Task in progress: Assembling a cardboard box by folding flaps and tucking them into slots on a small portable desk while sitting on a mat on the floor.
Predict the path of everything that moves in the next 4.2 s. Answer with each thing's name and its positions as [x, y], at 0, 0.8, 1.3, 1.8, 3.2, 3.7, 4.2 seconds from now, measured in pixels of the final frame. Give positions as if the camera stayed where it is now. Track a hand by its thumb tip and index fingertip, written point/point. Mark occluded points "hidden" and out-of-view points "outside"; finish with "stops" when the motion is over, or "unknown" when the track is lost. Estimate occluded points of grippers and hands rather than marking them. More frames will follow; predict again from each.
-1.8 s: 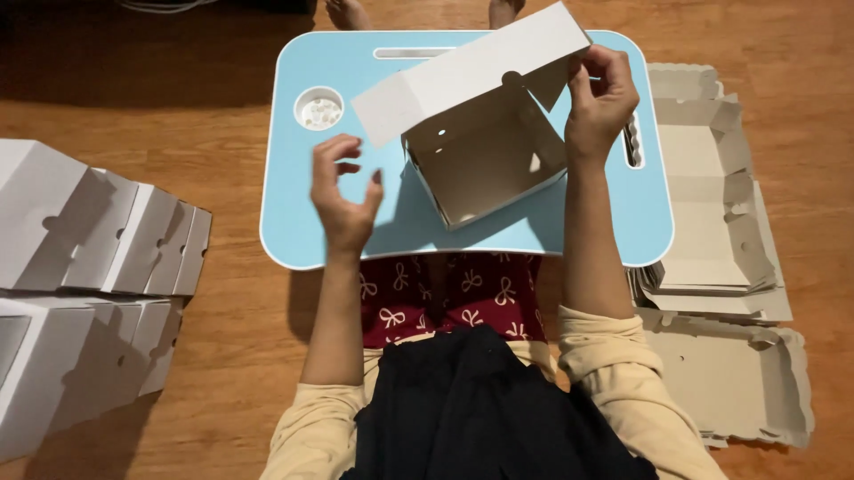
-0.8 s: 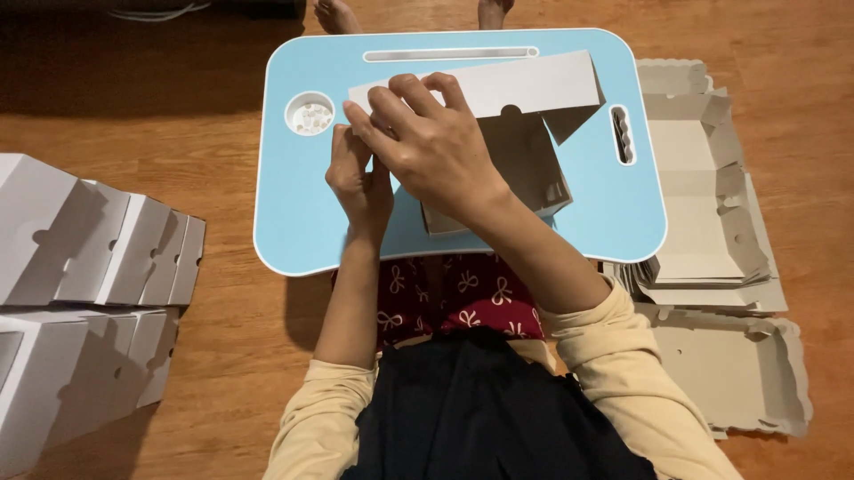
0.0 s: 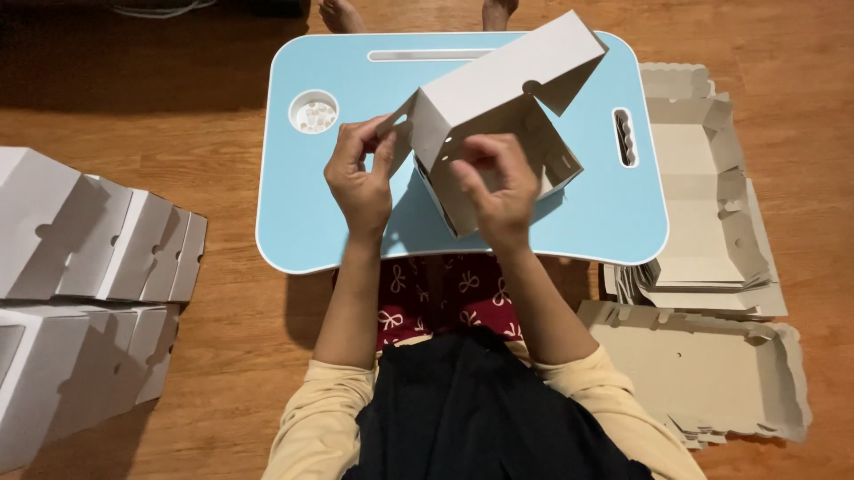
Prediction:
left hand: [393, 128]/[389, 114] [434, 141]/[425, 118] [435, 138]/[428, 117] [431, 143]/[426, 121] [554, 357]/[562, 331] [537, 379]/[558, 393] unknown
right hand: [454, 160]/[464, 141] [447, 144]/[449, 147] [449, 150]/[446, 147] [439, 148]/[444, 142] unknown

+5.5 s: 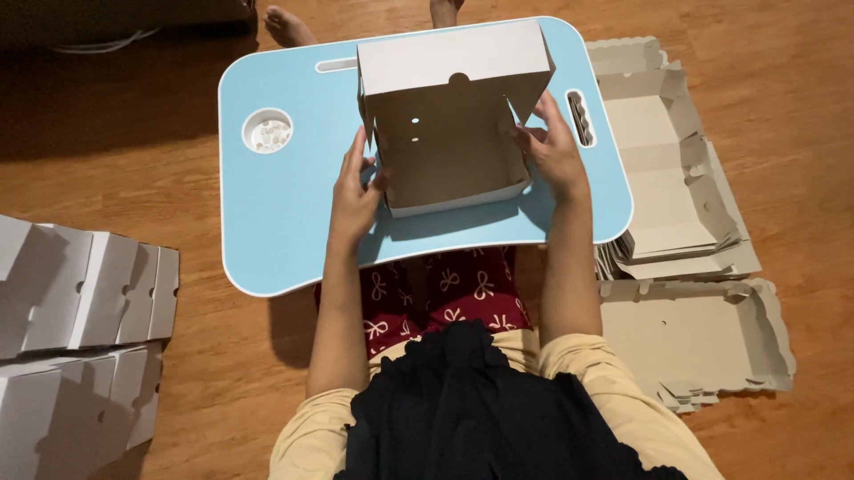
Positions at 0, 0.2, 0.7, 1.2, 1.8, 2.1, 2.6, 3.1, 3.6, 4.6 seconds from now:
white cardboard box with hinged lid: [454, 123] [440, 121] [418, 129] [405, 134] [411, 140] [418, 165] [411, 174] [412, 168] [415, 165] [425, 164]
left hand: [385, 170]/[361, 130] [377, 165]/[361, 127] [360, 157]/[331, 127] [320, 137]/[325, 132] [329, 138]/[335, 140] [331, 155]/[335, 120] [311, 185]/[294, 126] [328, 203]/[322, 173] [352, 204]/[329, 169] [346, 218]/[335, 182]
right hand: [510, 125]/[528, 84] [493, 114]/[490, 99] [489, 105]/[477, 117] [478, 107]/[469, 118] [477, 110]/[469, 118] [483, 127]/[476, 97] [520, 148]/[520, 117] [514, 165]/[506, 149] [489, 189]/[498, 163] [510, 192]/[504, 179]

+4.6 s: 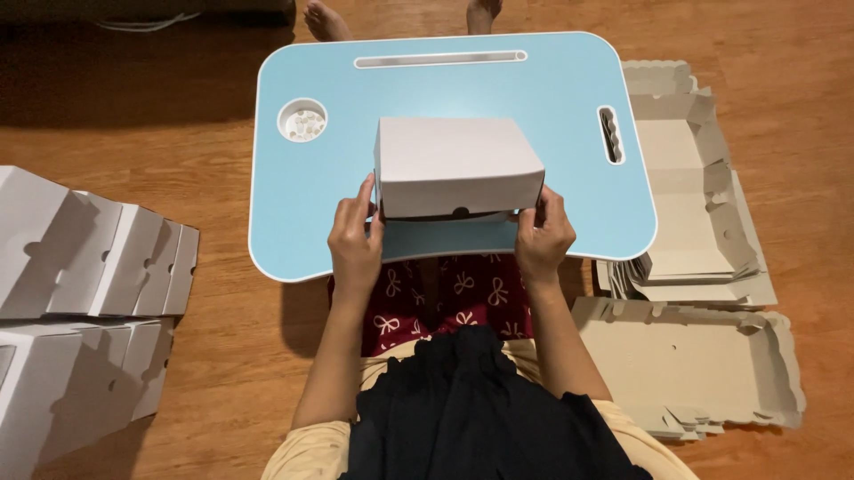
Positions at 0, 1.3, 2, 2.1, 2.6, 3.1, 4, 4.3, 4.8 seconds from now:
white cardboard box with hinged lid: [456, 169] [446, 176] stops
left hand: [373, 215]/[367, 179] [360, 215]/[363, 205] [358, 216]/[354, 187] [358, 219]/[359, 184] [363, 225]/[379, 191] [370, 228]/[382, 193] [372, 224]/[385, 191] [367, 222]/[381, 191] [365, 219]/[361, 187]
right hand: [538, 204]/[533, 190] [525, 213]/[542, 191] [509, 227]/[518, 173] [508, 228]/[513, 177] [511, 222]/[515, 180] [512, 221]/[522, 183] [514, 225]/[526, 196] [512, 228]/[526, 192] [496, 226]/[498, 196]

